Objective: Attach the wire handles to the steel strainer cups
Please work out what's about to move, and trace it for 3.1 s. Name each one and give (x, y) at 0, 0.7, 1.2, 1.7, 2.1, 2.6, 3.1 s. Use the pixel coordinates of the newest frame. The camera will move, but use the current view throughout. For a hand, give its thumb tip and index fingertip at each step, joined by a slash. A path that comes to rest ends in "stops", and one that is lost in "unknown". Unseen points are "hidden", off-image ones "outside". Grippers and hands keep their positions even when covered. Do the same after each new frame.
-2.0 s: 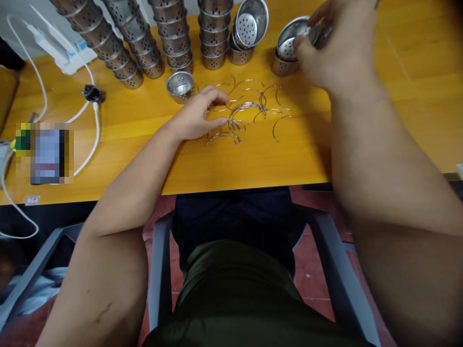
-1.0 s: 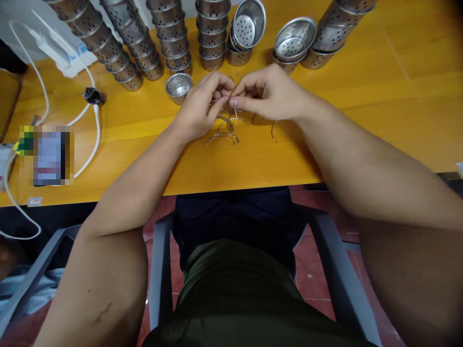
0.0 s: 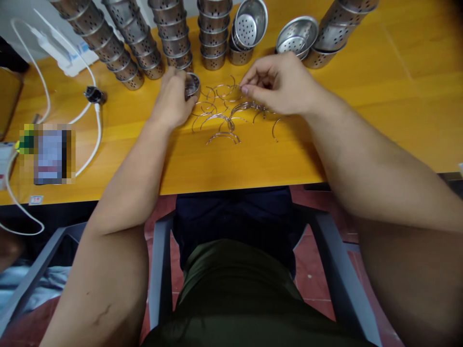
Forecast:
perforated steel strainer cup: (190, 87) (189, 84) (188, 82) (206, 77) (214, 77) (216, 79) (210, 82)
curved wire handle: (236, 89) (238, 81) stops

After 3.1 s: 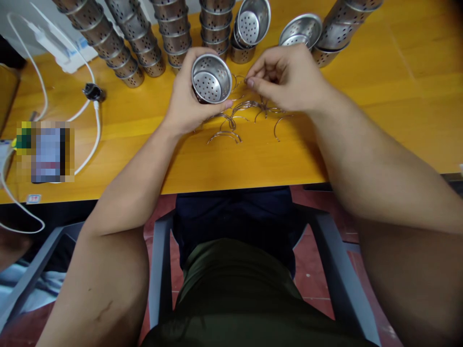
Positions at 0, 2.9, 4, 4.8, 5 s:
left hand: (223, 105)/(215, 54) (241, 159)/(248, 128) unknown
right hand: (235, 91)/(245, 87) (242, 91)/(248, 87) (244, 88)/(249, 87) (238, 92)/(252, 86) (239, 91)/(252, 86)

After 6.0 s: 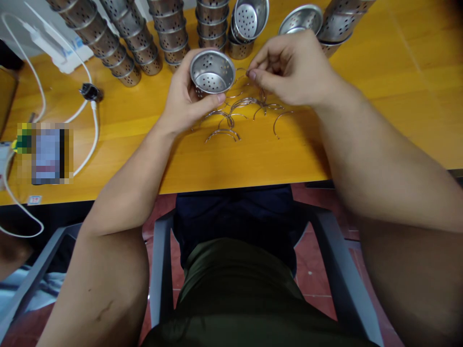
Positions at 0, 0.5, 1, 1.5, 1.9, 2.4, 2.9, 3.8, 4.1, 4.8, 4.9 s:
perforated steel strainer cup: (212, 74) (212, 82) (214, 80) (220, 87) (223, 96) (217, 88) (220, 81) (225, 84) stops
curved wire handle: (242, 69) (242, 70) (242, 70) (243, 68) (242, 66) (239, 63) (233, 66) stops
left hand: (218, 99)/(220, 47) (221, 101)/(221, 65) (221, 105)/(217, 59) (222, 122)/(222, 65) (219, 136)/(227, 77) (223, 127)/(220, 72) (239, 155)/(265, 107) (231, 112)/(227, 63) (234, 108)/(227, 63) (234, 107)/(233, 61) (234, 107)/(234, 61)
right hand: (238, 88)/(251, 82) (237, 89)/(246, 81) (240, 89)/(245, 78) (247, 82)/(245, 76) (252, 73)/(244, 75) (236, 78)/(242, 73) (230, 86)/(234, 75) (229, 74)/(238, 70) (232, 81)/(234, 74) (236, 75)/(235, 73) (236, 74)/(234, 71)

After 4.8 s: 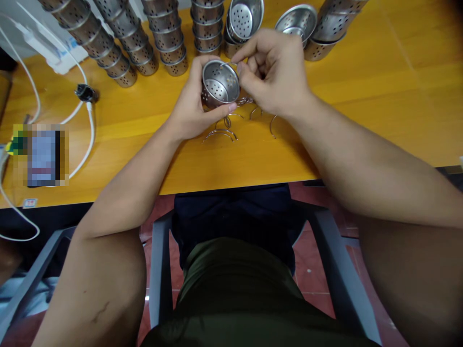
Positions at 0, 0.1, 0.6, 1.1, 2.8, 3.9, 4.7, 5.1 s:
perforated steel strainer cup: (220, 84) (220, 84) (223, 87) (212, 86) outside (293, 2) stops
perforated steel strainer cup: (246, 17) (246, 17) (246, 17) (246, 17) (246, 17) (246, 17) (238, 16) (206, 76)
perforated steel strainer cup: (234, 38) (234, 38) (234, 38) (234, 38) (234, 38) (234, 38) (228, 43) (203, 93)
perforated steel strainer cup: (231, 49) (231, 49) (231, 49) (231, 49) (231, 49) (231, 49) (226, 62) (228, 48)
curved wire handle: (228, 64) (228, 63) (232, 75) (227, 85) (295, 11) hidden hidden hidden
left hand: (230, 107)/(229, 61) (230, 107)/(229, 62) (236, 111)/(227, 71) (223, 109)/(222, 75) (214, 101)/(210, 61) (223, 97)/(217, 71) (219, 98)/(208, 60) (223, 101)/(210, 48)
right hand: (232, 76)/(231, 74) (232, 74)/(230, 72) (231, 86)/(223, 79) (225, 95)/(229, 93) (303, 26)/(296, 15) unknown

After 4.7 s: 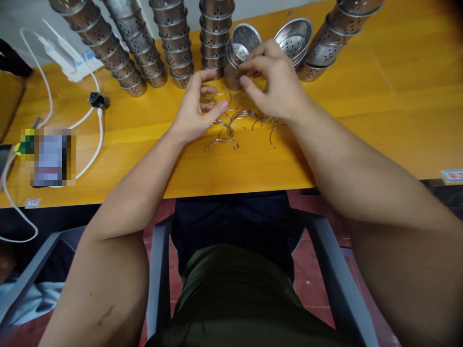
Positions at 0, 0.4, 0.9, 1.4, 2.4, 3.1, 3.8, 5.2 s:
perforated steel strainer cup: (245, 42) (214, 91) (227, 63) (211, 79) (214, 78) (221, 88) (214, 85) (219, 95)
perforated steel strainer cup: (234, 63) (211, 105) (204, 97) (201, 97) (202, 97) (206, 106) (205, 102) (209, 109)
perforated steel strainer cup: (232, 79) (239, 71) stops
curved wire handle: hidden hidden hidden hidden (239, 107) (259, 60) (243, 74) (247, 76)
left hand: (224, 110)/(215, 76) (227, 112)/(217, 66) (226, 105)/(216, 73) (223, 99)/(220, 54) (224, 101)/(218, 51) (223, 124)/(217, 69) (234, 108)/(214, 73) (237, 115)/(222, 83)
right hand: (239, 79)/(233, 79) (216, 105)/(225, 95) (231, 85)/(237, 88) (245, 95)/(238, 82) (254, 113)/(240, 111) (247, 78)/(256, 75) (238, 83)/(245, 79) (236, 82)/(247, 85)

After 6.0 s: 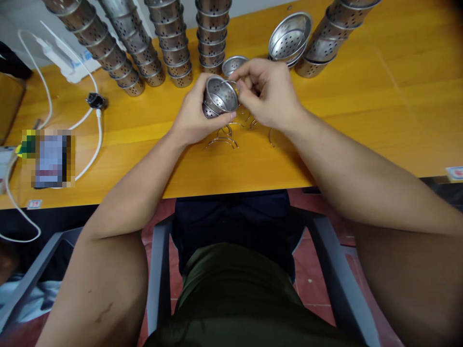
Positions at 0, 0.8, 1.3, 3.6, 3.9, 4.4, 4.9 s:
perforated steel strainer cup: (221, 95) (214, 96) (217, 94) (349, 54) stops
perforated steel strainer cup: (211, 111) (207, 110) (208, 110) (207, 88) (208, 87) (210, 89) (211, 90)
curved wire handle: (230, 83) (226, 93) (227, 92) hidden hidden hidden hidden
curved wire handle: hidden hidden hidden hidden (240, 98) (249, 91) (249, 66)
left hand: (238, 117)/(221, 89) (235, 113)/(218, 100) (236, 111)/(219, 92) (227, 103)/(206, 60) (230, 105)/(207, 64) (232, 102)/(211, 66) (228, 111)/(210, 72)
right hand: (223, 91)/(228, 91) (226, 109)/(232, 101) (218, 107)/(231, 98) (343, 10)/(310, 36) (244, 109)/(246, 105) (247, 102)/(253, 97) (232, 72)/(253, 68)

